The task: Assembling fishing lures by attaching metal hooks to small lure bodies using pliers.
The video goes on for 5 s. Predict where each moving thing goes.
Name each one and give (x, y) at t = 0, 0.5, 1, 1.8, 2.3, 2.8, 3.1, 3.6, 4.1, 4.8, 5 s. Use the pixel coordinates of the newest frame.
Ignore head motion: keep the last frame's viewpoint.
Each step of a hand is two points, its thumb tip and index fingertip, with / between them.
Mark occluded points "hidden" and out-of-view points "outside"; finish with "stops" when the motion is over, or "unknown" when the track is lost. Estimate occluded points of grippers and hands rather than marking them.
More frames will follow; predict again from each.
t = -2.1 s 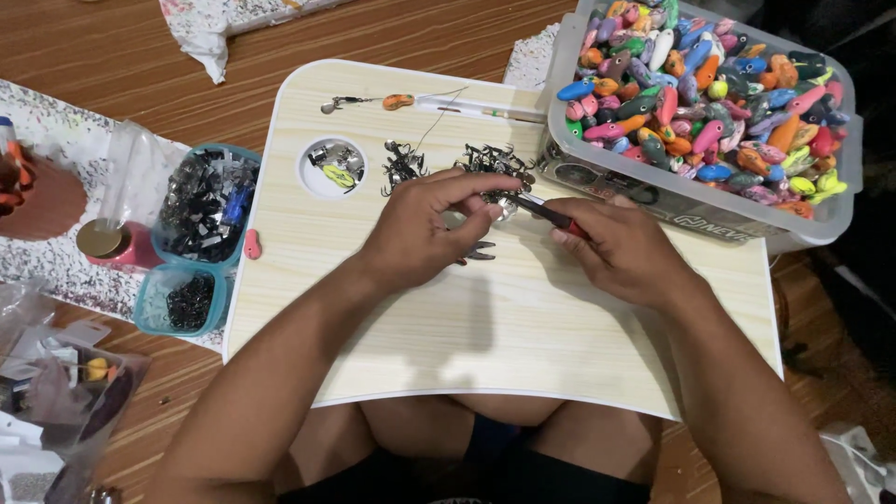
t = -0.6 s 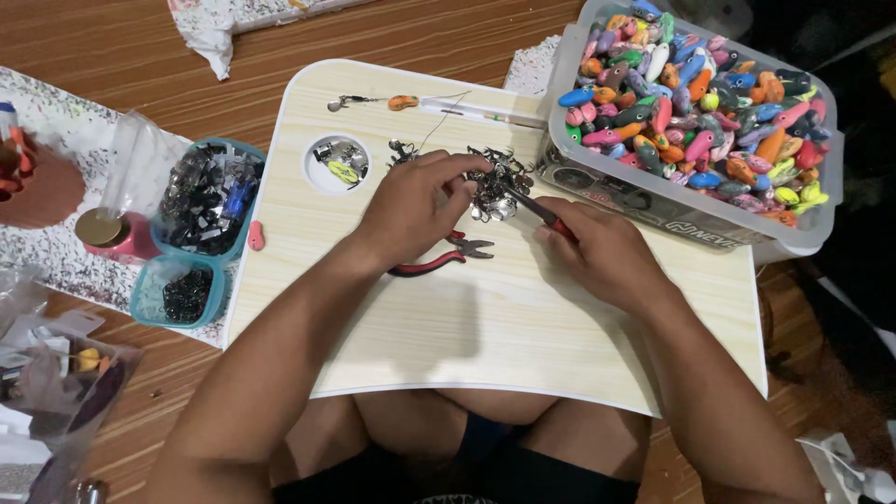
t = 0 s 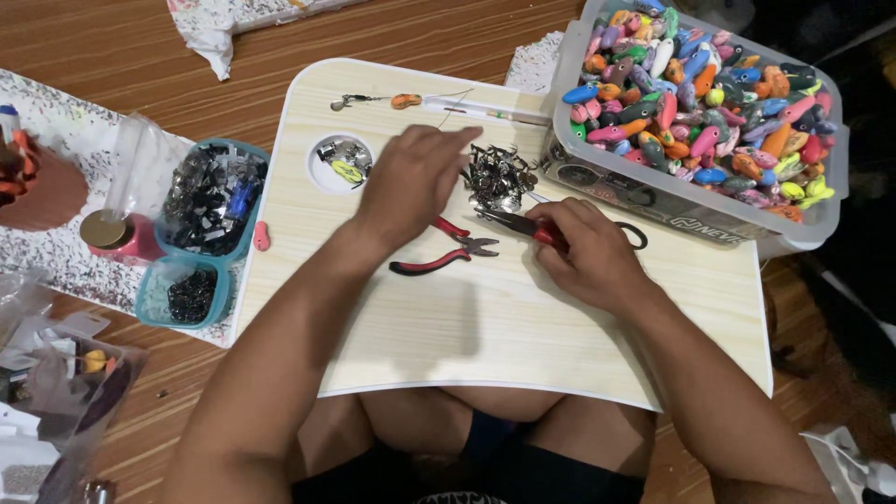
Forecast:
red-handled needle-nose pliers: (532, 230) (514, 224) (523, 223) (520, 225) (523, 230) (523, 241) (513, 226) stops
orange lure body with hook: (406, 101) (406, 101) (406, 101) (406, 101) (406, 101) (418, 107) (446, 99) (505, 140) (490, 146) (505, 169) (502, 169)
left hand: (463, 158)/(479, 132) (365, 110)/(365, 82) (336, 101)/(340, 73) (312, 102)/(316, 78) (408, 124)/(411, 102) (410, 114)/(415, 102) (432, 108)/(443, 94) (487, 146)/(508, 136) (497, 152)/(509, 126) (517, 171)/(512, 156) (515, 169)/(504, 151)
right hand: (543, 251)/(532, 219) (512, 241)/(518, 208) (531, 239)/(531, 207) (524, 245)/(520, 212) (520, 252)/(524, 221) (519, 260)/(522, 233) (533, 199)/(529, 172) (527, 143)/(521, 132) (533, 145)/(538, 121) (549, 136)/(543, 122) (555, 133)/(591, 92)

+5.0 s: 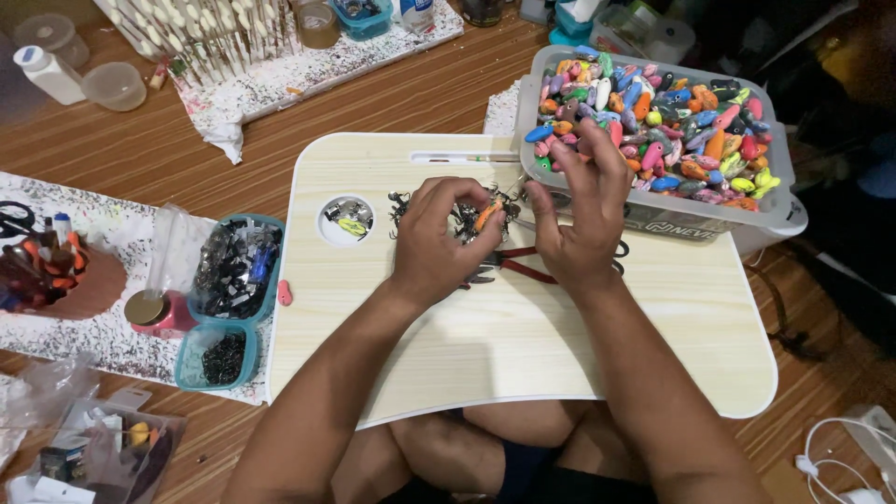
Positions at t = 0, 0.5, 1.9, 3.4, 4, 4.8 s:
orange lure body with hook: (487, 214) (483, 200) (502, 209) hidden hidden (467, 214)
left hand: (499, 213)/(486, 199) (491, 201)/(483, 186) (485, 205)/(500, 184) (489, 212)/(507, 193) (490, 215)/(492, 195) (478, 213)/(480, 200)
right hand: (527, 179)/(549, 143) (518, 187)/(540, 149) (500, 203)/(522, 195) (498, 218)/(505, 214) (500, 213)/(497, 207) (509, 213)/(502, 208)

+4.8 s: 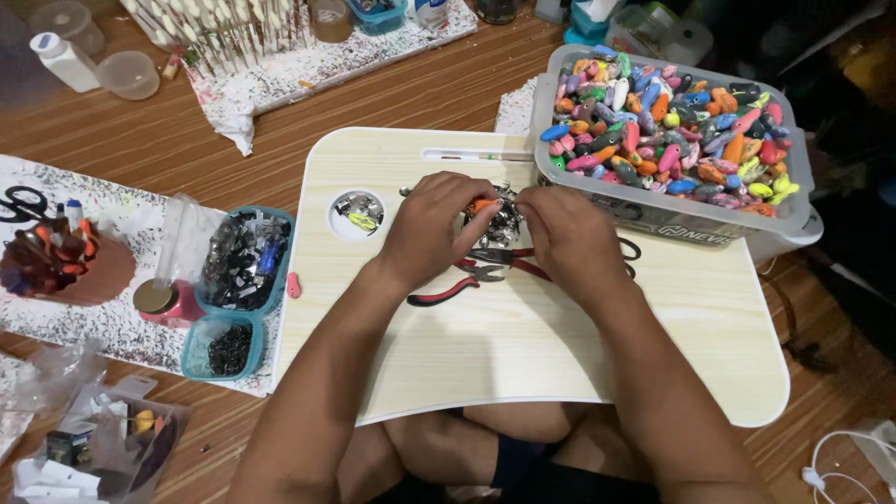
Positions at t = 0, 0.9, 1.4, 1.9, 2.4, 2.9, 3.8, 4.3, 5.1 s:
orange lure body with hook: (482, 206) (493, 225) (492, 236) (491, 237) (491, 234) (526, 204) (531, 207) (532, 219) (531, 225)
left hand: (492, 206)/(495, 192) (505, 235)/(505, 221) (501, 247)/(503, 234) (504, 251)/(503, 240) (502, 248)/(502, 239) (501, 216)/(496, 170) (500, 206)/(498, 192) (504, 221)/(511, 217) (504, 223)/(509, 229)
right hand: (523, 207)/(517, 201) (523, 226)/(520, 223) (538, 232)/(527, 244) (545, 235)/(535, 245) (545, 237)/(539, 240) (543, 209)/(536, 194) (544, 209)/(536, 196) (537, 218)/(530, 207) (533, 227)/(526, 217)

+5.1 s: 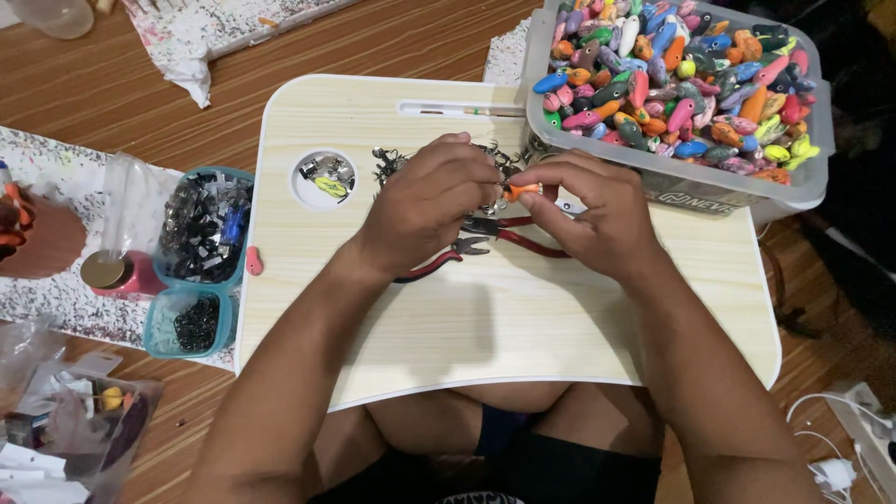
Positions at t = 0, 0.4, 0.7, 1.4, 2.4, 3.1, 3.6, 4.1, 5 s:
orange lure body with hook: (522, 190) (531, 182) (527, 188) (527, 184) (523, 174) (522, 179) (523, 173) (516, 188) (497, 208)
left hand: (491, 187)/(496, 195) (501, 188)/(500, 183) (505, 193)/(502, 200) (503, 193)/(500, 184) (493, 180)/(498, 171) (497, 189)/(501, 180) (496, 191)/(499, 180) (484, 179)/(495, 160) (504, 184)/(504, 186)
right hand: (524, 193)/(517, 181) (534, 182)/(530, 168) (527, 189)/(524, 178) (528, 185)/(526, 171) (559, 172)/(559, 163) (551, 169)/(546, 163) (576, 149)/(575, 144) (538, 168)/(530, 160) (528, 190)/(524, 187)

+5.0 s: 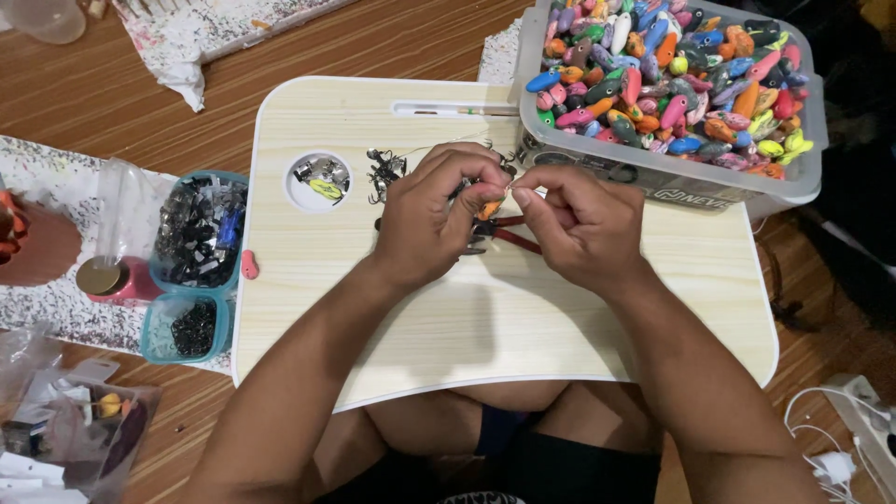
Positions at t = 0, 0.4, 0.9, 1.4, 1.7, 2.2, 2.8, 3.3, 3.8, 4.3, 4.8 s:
orange lure body with hook: (491, 207) (510, 204) (498, 204) (506, 184) (501, 190) (491, 199) (494, 172) (475, 160) (499, 165) stops
left hand: (498, 183)/(498, 185) (512, 191)/(510, 179) (502, 186)/(504, 182) (512, 187)/(508, 182) (502, 191)/(504, 188) (493, 182)/(491, 182) (496, 185)/(476, 160) (463, 147)/(444, 130) (502, 181)/(476, 138) (499, 181)/(477, 135) (501, 189)/(476, 141)
right hand: (522, 189)/(518, 185) (532, 179)/(527, 178) (524, 183)/(521, 180) (533, 175)/(533, 173) (531, 178)/(530, 176) (530, 178)/(528, 174) (545, 160)/(532, 153) (527, 177)/(527, 167) (522, 187)/(522, 187) stops

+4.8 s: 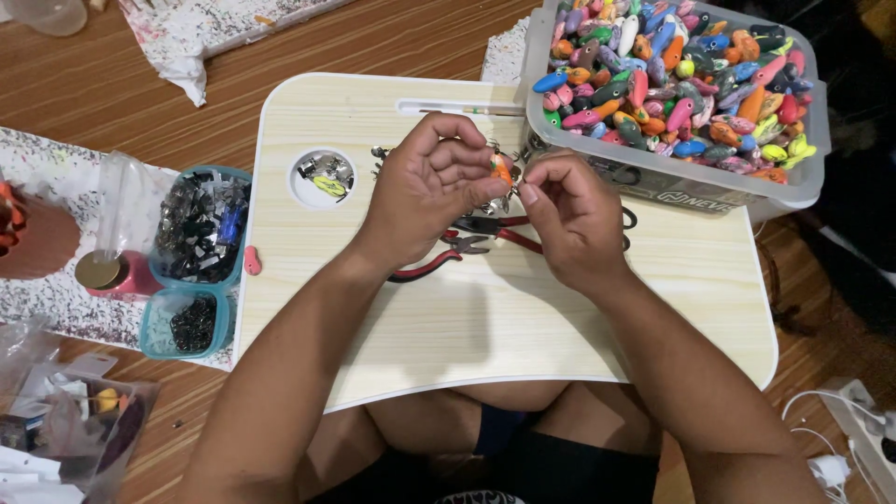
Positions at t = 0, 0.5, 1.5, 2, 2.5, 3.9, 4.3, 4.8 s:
red-handled needle-nose pliers: (507, 228) (507, 228) (507, 228) (507, 228) (507, 228) (507, 228) (504, 230) (549, 223)
orange lure body with hook: (500, 169) (453, 121) (489, 155) (494, 161) (498, 171) (494, 188) (480, 175) (474, 166)
thin threading wire: (517, 182) (482, 229) (487, 300) stops
left hand: (504, 186)/(480, 138) (444, 135)/(433, 107) (477, 173)/(474, 139) (486, 170)/(482, 135) (494, 178)/(487, 134) (483, 205)/(487, 166) (467, 182)/(497, 144) (470, 184)/(490, 152)
right hand: (524, 189)/(524, 187) (498, 224)/(489, 229) (504, 198)/(508, 189) (505, 189)/(507, 183) (526, 184)/(520, 184) (535, 205)/(528, 180) (521, 264)/(519, 220) (579, 257)/(572, 221)

